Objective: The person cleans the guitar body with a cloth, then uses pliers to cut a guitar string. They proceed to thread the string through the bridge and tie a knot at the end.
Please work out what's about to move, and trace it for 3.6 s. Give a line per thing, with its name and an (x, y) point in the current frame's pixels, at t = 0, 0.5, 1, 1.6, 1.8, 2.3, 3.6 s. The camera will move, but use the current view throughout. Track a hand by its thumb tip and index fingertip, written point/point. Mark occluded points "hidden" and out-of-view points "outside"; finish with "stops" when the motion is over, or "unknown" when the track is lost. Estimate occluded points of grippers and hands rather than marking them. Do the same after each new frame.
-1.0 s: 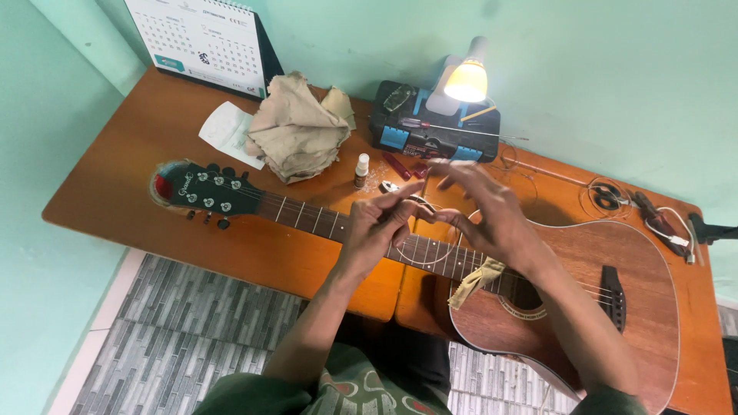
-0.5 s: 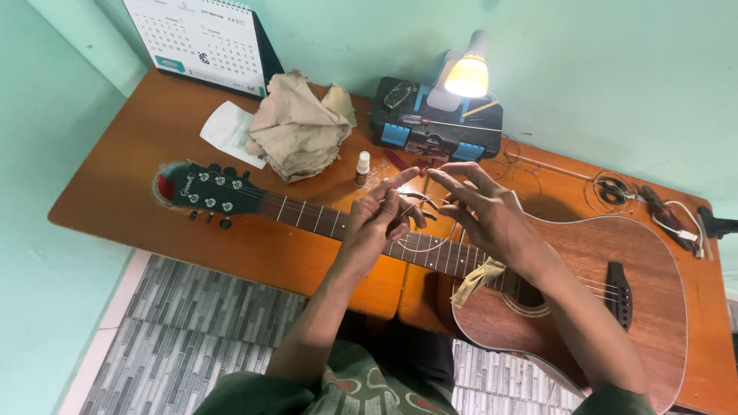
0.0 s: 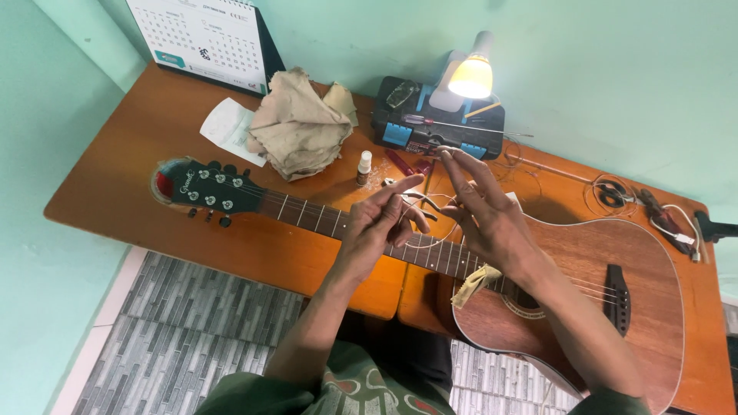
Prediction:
coiled guitar string: (428, 221) (424, 217) (421, 217) (435, 216) (432, 219) (506, 260) (607, 201)
left hand: (399, 199)/(419, 177) (413, 207)/(424, 200) (408, 203)/(420, 204) (405, 198)/(417, 201) (405, 203)/(413, 201) (338, 250)/(342, 247) (338, 261)/(340, 257)
right hand: (448, 206)/(443, 157) (450, 195)/(435, 166) (446, 215)/(423, 209) (441, 202)/(439, 194) (444, 203)/(442, 201) (544, 248)/(538, 245) (657, 187)/(650, 185)

